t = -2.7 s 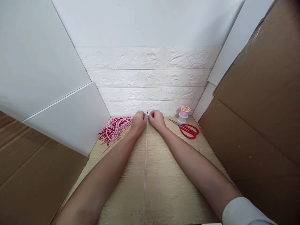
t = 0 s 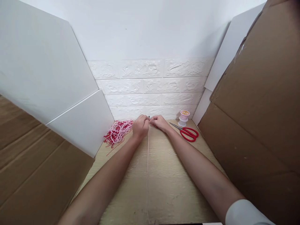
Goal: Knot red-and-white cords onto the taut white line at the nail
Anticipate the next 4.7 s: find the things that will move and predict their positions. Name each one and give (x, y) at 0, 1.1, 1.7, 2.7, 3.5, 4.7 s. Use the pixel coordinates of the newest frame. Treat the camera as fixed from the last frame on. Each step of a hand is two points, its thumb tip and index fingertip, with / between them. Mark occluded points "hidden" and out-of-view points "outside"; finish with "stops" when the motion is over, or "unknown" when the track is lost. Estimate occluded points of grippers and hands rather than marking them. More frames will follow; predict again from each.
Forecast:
thin pale pink cord: (150, 121) (169, 118) (191, 103) (168, 143) (166, 148) (164, 148)
left hand: (147, 120)/(150, 121) (142, 121)/(140, 128) (144, 123)/(140, 130) (145, 125)/(140, 131) (145, 125)/(140, 131) (146, 126)/(142, 132)
right hand: (151, 123)/(151, 124) (172, 113)/(174, 115) (203, 88)/(201, 93) (165, 140)/(159, 138) (190, 174)/(187, 170) (165, 150)/(165, 148)

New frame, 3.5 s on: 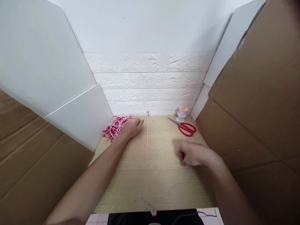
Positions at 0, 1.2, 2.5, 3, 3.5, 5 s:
thin pale pink cord: (164, 142) (162, 142) (169, 128) (174, 120) (172, 118) (149, 133)
left hand: (143, 121)/(138, 126) (144, 121)/(141, 127) (147, 133)/(146, 132) (146, 134)/(146, 133) (145, 135)/(144, 134) (146, 135)/(147, 133)
right hand: (187, 166)/(183, 162) (163, 144)/(163, 142) (168, 116)/(170, 117) (189, 100)/(192, 102) (179, 105)/(181, 106) (151, 136)/(153, 138)

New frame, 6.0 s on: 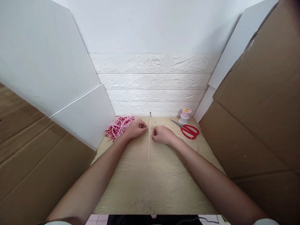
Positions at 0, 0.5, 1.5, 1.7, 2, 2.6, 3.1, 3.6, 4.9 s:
thin pale pink cord: (150, 129) (150, 130) (146, 125) (144, 124) (144, 124) (143, 126) (148, 130) (150, 131) (143, 121)
left hand: (147, 129)/(147, 130) (148, 132)/(150, 130) (136, 112)/(135, 114) (134, 111)/(132, 112) (128, 109)/(128, 109) (120, 106)/(120, 111) (147, 129)/(147, 129) (148, 132)/(148, 133) unknown

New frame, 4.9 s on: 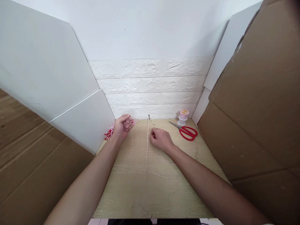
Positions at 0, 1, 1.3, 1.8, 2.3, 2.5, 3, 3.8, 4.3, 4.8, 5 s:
thin pale pink cord: (142, 124) (144, 135) (142, 135) (140, 136) (136, 143) (135, 145) (151, 134) (154, 129) (153, 129) (152, 130) (150, 131)
right hand: (152, 135)/(153, 137) (151, 135)/(152, 136) (152, 134)/(152, 136) (152, 134)/(152, 135) (154, 134)/(154, 127) (154, 134)/(156, 128) (158, 133)/(158, 135) (157, 132)/(156, 128) (156, 133)/(155, 131) (154, 134)/(153, 133) (153, 134)/(152, 132)

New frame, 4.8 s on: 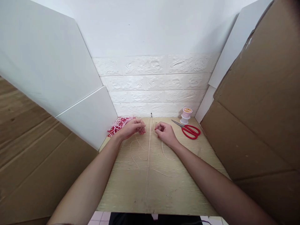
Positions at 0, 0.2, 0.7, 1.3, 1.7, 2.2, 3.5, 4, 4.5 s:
thin pale pink cord: (154, 128) (153, 128) (151, 133) (150, 133) (150, 132) (150, 130) (151, 127) stops
left hand: (146, 126)/(144, 128) (148, 128)/(145, 131) (148, 134)/(148, 136) (145, 134)/(146, 136) (145, 132)/(146, 134) (143, 131)/(142, 133) (147, 128)/(148, 130) (143, 127)/(142, 128) (142, 126)/(142, 128)

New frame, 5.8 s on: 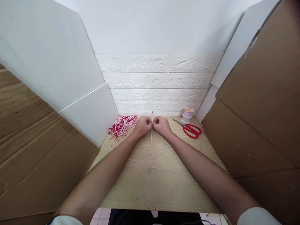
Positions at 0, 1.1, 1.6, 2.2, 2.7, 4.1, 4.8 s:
thin pale pink cord: (152, 122) (152, 120) (152, 118) (152, 118) (152, 116) stops
left hand: (150, 123)/(151, 124) (146, 120)/(145, 122) (147, 119)/(148, 112) (150, 119)/(152, 119) (149, 117)/(150, 118) (150, 116)/(152, 114) (150, 115)/(151, 117)
right hand: (154, 124)/(153, 124) (159, 120)/(159, 122) (157, 118)/(157, 111) (154, 119)/(152, 120) (156, 117)/(154, 118) (154, 117)/(153, 115) (154, 115)/(153, 117)

